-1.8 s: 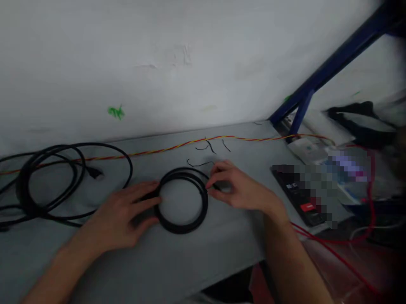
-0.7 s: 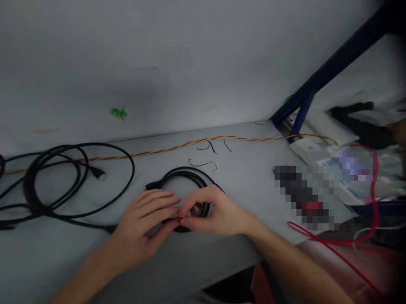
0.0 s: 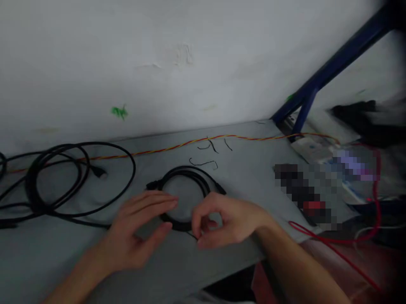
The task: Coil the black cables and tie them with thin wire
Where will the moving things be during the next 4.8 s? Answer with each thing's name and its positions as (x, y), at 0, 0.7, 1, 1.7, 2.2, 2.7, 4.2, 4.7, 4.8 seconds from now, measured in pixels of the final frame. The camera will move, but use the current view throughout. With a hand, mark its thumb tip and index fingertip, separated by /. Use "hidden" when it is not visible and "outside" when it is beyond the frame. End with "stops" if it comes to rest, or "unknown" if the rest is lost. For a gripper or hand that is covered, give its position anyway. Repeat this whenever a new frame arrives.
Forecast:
small coiled black cable: (184, 198) (184, 198) (185, 198) (189, 198) (186, 194) (185, 198) (174, 202) stops
short black wire tie: (192, 236) (177, 231) (197, 222) (234, 158) stops
left hand: (166, 222)/(178, 212) (170, 239)/(173, 246) (177, 239)/(173, 251) (188, 189)/(198, 180) (197, 223)/(194, 178) (199, 222)/(192, 184) (198, 213)/(191, 211) stops
right hand: (201, 251)/(201, 247) (205, 237)/(177, 231) (207, 227)/(190, 219) (239, 161)/(236, 159) (212, 183)/(207, 185) (212, 190)/(210, 195) (205, 164)/(206, 163) (209, 167)/(207, 171) (207, 171)/(206, 176)

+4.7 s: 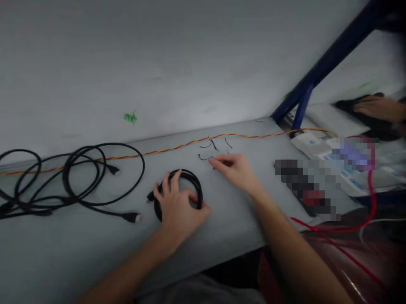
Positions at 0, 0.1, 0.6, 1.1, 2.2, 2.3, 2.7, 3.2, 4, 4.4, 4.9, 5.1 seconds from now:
long bent black wire tie: (206, 159) (202, 159) (202, 185) (209, 191) (206, 190) (206, 191) (204, 194) (206, 197) (197, 194) (195, 194) (192, 191) (192, 192)
left hand: (201, 204)/(196, 204) (200, 204)/(196, 203) (199, 202)/(195, 201) (202, 203)/(196, 204) (203, 201)/(194, 186) (203, 201)/(195, 180) (205, 202)/(200, 179) (206, 202)/(200, 180) (202, 203)/(196, 176) (202, 202)/(192, 176) stops
right hand: (209, 162)/(208, 166) (207, 166)/(208, 171) (206, 191)/(208, 197) (214, 202)/(222, 210) (211, 198)/(212, 197) (213, 199)/(214, 197) (212, 201)/(215, 208) (215, 204)/(209, 206) (198, 198)/(194, 193) (198, 197)/(193, 187) (201, 195)/(200, 181) (202, 196)/(200, 181)

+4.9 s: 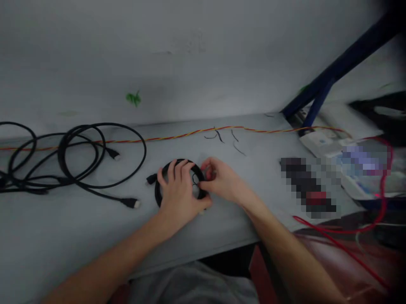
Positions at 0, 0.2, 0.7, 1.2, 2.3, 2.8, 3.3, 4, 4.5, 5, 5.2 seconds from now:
long bent black wire tie: (196, 180) (196, 180) (197, 181) (198, 182) (197, 183) (198, 181) (199, 183) (204, 177) (198, 185) (209, 186) (209, 188)
left hand: (203, 194)/(194, 166) (204, 195)/(195, 168) (203, 194)/(195, 174) (205, 194)/(199, 178) (205, 193)/(196, 183) (197, 189)/(201, 180) (197, 184)/(196, 182) (204, 197)/(198, 192) stops
right hand: (202, 185)/(202, 172) (203, 186)/(202, 172) (203, 185)/(201, 171) (202, 185)/(200, 172) (202, 185)/(199, 173) (201, 185)/(199, 171) (198, 185)/(201, 167) (204, 173)/(207, 171) (197, 189)/(198, 194) (213, 187)/(213, 182) (213, 189)/(209, 186)

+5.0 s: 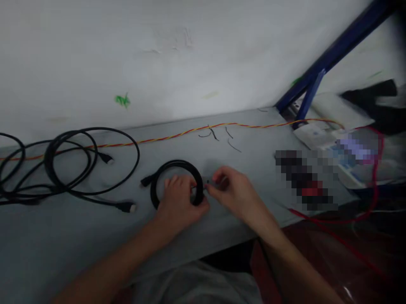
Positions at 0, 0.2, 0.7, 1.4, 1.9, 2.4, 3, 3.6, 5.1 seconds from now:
long bent black wire tie: (205, 186) (205, 188) (206, 193) (203, 194) (203, 191) (199, 194) (200, 194) (200, 192) (197, 188)
left hand: (201, 198)/(196, 191) (201, 197)/(196, 193) (202, 197)/(195, 199) (200, 200)/(192, 204) (200, 200)/(193, 204) (201, 198)/(192, 204) (201, 200)/(192, 206) (201, 200)/(194, 199) (202, 197)/(198, 196)
right hand: (209, 186)/(209, 181) (208, 189)/(205, 186) (209, 194)/(212, 199) (206, 195)/(209, 198) (209, 187)/(205, 190) (198, 192)/(199, 206) (196, 193)/(203, 198) (197, 193)/(202, 199) (191, 181)/(203, 196)

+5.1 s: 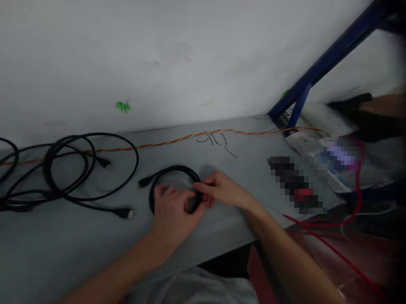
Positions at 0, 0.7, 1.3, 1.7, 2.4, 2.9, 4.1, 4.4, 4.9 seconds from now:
left hand: (201, 202)/(196, 201) (202, 202)/(203, 206) (192, 193)/(191, 201) (185, 195)/(186, 204) (189, 197)/(187, 206) (202, 207)/(197, 179) (198, 207)/(198, 186) (197, 207)/(196, 183) (199, 209)/(198, 188)
right hand: (190, 187)/(201, 201) (191, 184)/(202, 200) (191, 183)/(202, 198) (195, 182)/(202, 201) (195, 191)/(199, 200) (195, 195)/(198, 202) (200, 193)/(198, 180) (204, 197)/(197, 181) (192, 195)/(192, 179)

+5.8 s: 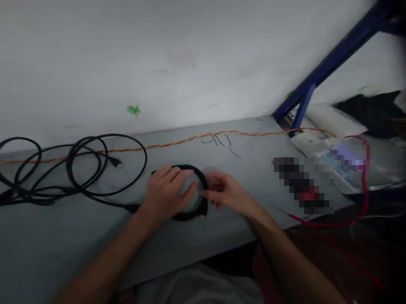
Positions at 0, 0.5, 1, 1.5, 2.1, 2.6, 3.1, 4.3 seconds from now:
small coiled black cable: (184, 193) (197, 193) (196, 194) (200, 189) (199, 188) (199, 188) (193, 183) (196, 188)
short black wire tie: (229, 139) (229, 139) (229, 139) (229, 139) (229, 139) (227, 139) (193, 168) (189, 168)
left hand: (193, 184)/(193, 173) (184, 179)/(192, 171) (187, 179)/(189, 171) (181, 179)/(183, 176) (177, 178)/(180, 176) (177, 177)/(180, 174) (174, 173)/(175, 171) (181, 176)/(185, 171)
right hand: (201, 195)/(202, 184) (219, 194)/(217, 185) (216, 188)/(211, 185) (221, 176)/(219, 179) (234, 153)/(233, 155) (228, 143)/(226, 146) (200, 176)/(191, 157) (190, 175)/(183, 158)

